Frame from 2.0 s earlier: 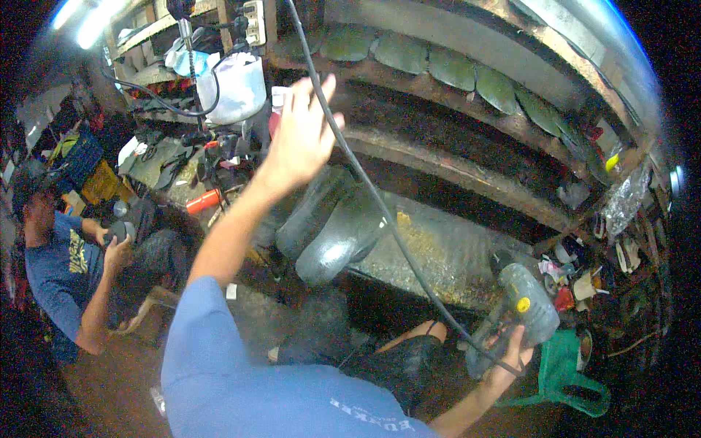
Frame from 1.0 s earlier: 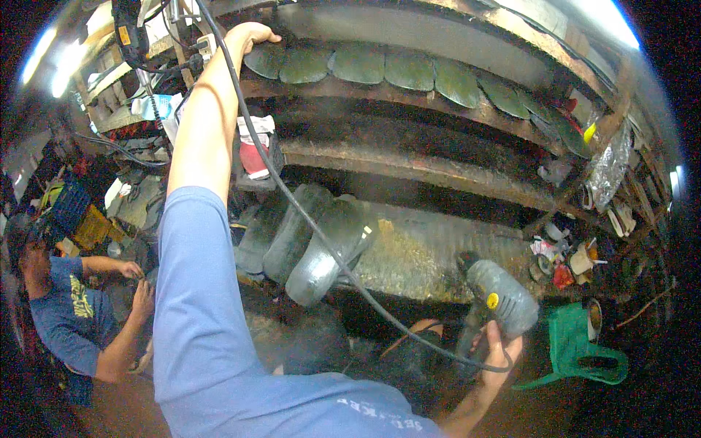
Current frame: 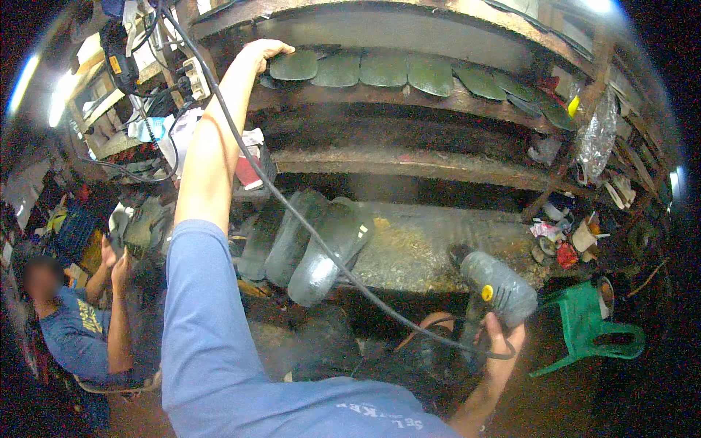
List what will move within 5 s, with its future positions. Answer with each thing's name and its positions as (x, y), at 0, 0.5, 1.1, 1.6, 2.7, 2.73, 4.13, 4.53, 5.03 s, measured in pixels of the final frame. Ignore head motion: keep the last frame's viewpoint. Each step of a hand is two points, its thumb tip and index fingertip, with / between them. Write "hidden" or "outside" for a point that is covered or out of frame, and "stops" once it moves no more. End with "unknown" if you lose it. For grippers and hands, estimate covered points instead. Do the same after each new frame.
grey heat gun with yellow dial: (495, 289) (498, 283) (512, 277) (502, 276) (502, 283) (501, 282) stops
glossy black rubber outsole: (294, 66) (249, 77) hidden hidden hidden hidden hidden hidden hidden
glossy black rubber outsole: (337, 69) (292, 74) (296, 74) (290, 51) hidden hidden hidden (341, 60) (341, 60)
left hand: (296, 47)/(293, 53) (255, 61)/(243, 63) (266, 90)/(287, 65) (299, 72)/(289, 65) (296, 70)/(300, 61) (296, 70)/(300, 61) (296, 75)/(295, 67) (295, 74)/(311, 66) (285, 56)/(255, 45)
right hand: (492, 314)/(502, 304) (495, 309)/(504, 301) (504, 305)/(516, 292) (499, 302)/(506, 295) (496, 308)/(503, 303) (495, 308)/(503, 304) (487, 302)/(497, 295) (491, 306)/(497, 297) (494, 305)/(501, 297)

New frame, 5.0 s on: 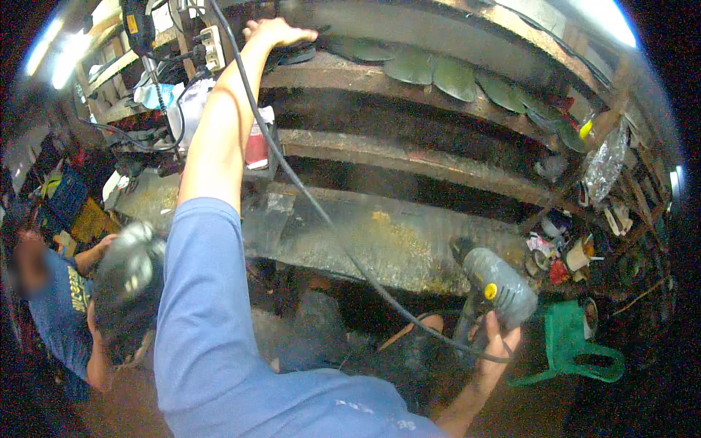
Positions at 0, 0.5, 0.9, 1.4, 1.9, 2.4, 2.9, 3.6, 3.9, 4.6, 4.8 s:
grey heat gun with yellow dial: (497, 286) (500, 287) (501, 292) (491, 289) (500, 293) (504, 268) (523, 252) (486, 243) (518, 236) (480, 248) (472, 250)
glossy black rubber outsole: hidden (285, 54) (271, 45) (275, 58) (287, 40) (298, 119) (416, 225) (397, 247) (394, 227) (394, 256) (392, 256)
glossy black rubber outsole: hidden hidden hidden hidden hidden hidden (423, 229) (390, 276) stops
left hand: (307, 40)/(276, 25) (317, 50)/(291, 45) (297, 41)/(291, 45) (298, 57)/(279, 37) (304, 20)/(297, 23) (298, 152)/(270, 117) (386, 266)/(393, 234) (383, 274)/(389, 227) (384, 227)/(371, 212) (368, 255)/(365, 237) (350, 263)/(341, 246)
right hand: (492, 312)/(499, 304) (495, 312)/(502, 307) (497, 316)/(505, 307) (486, 314)/(496, 305) (496, 318)/(506, 307) (505, 288)/(503, 290) (531, 272)/(527, 275) (498, 257)/(502, 260) (534, 251)/(536, 256) (493, 259)/(498, 264) (483, 260)/(490, 264)

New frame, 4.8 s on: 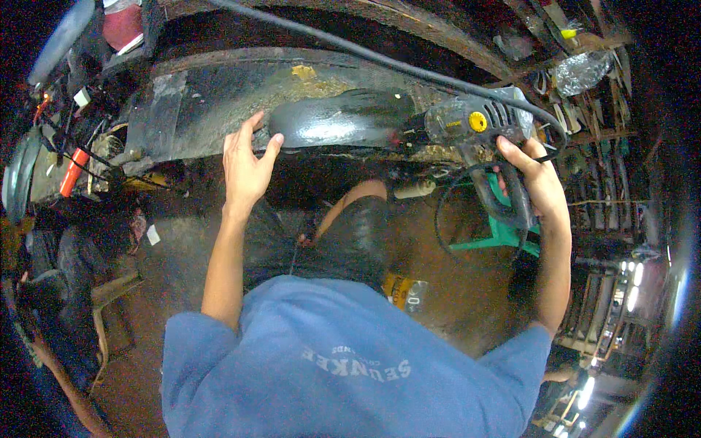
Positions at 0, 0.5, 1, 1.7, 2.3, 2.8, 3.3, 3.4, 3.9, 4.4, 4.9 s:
grey heat gun with yellow dial: (475, 120) (477, 101) (451, 90) (358, 78) (405, 118) (465, 124) (426, 110) (442, 114) (485, 142) (483, 143) (487, 136)
glossy black rubber outsole: (340, 119) (341, 123) (339, 123) (324, 129) (320, 133) (337, 124) (355, 120) (363, 118) (366, 118) (337, 78) (265, 115)
left hand: (278, 137)/(260, 115) (267, 138)/(257, 119) (248, 143)/(255, 125) (228, 147)/(241, 136) (229, 147)/(234, 133) (240, 148)/(244, 132) (341, 151)/(351, 74) (343, 147)/(359, 75) (340, 128)/(350, 65) (333, 91)/(325, 35) (239, 145)/(253, 107)
right hand: (498, 140)/(497, 144) (496, 114)/(497, 129) (476, 104)/(477, 118) (400, 89)/(404, 96) (441, 157)/(442, 153) (487, 146)/(486, 150) (463, 133)/(457, 127) (475, 139)/(468, 129) (506, 164)/(499, 161) (505, 164)/(499, 166) (505, 156)/(500, 159)

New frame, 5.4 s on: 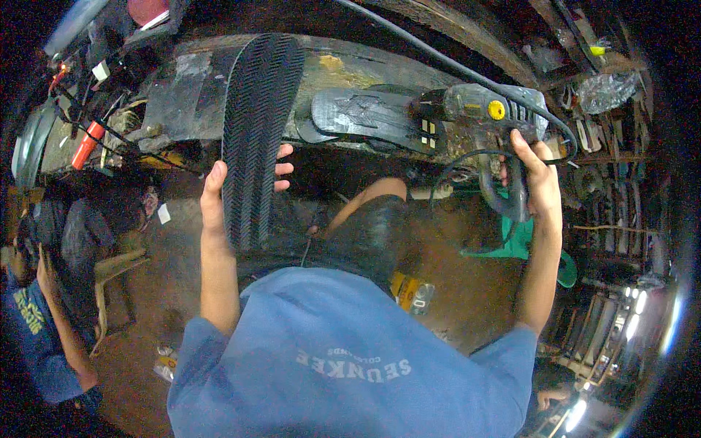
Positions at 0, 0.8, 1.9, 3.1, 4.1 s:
grey heat gun with yellow dial: (491, 112) (407, 88) (496, 137) (545, 191) (497, 130)
glossy black rubber outsole: (256, 137) (228, 147) (264, 118) (405, 122) (224, 71)
dark grooved sandal sole: (375, 117) (375, 117) (375, 117) hidden (229, 81)
left hand: (215, 156)/(270, 136) (203, 178)/(227, 139) (243, 141)/(259, 111) (374, 141)/(401, 110) (228, 96)/(198, 69)
right hand: (512, 130)/(508, 141) (444, 109)/(443, 111) (517, 160)/(513, 156) (552, 223)/(550, 215) (512, 148)/(510, 155)

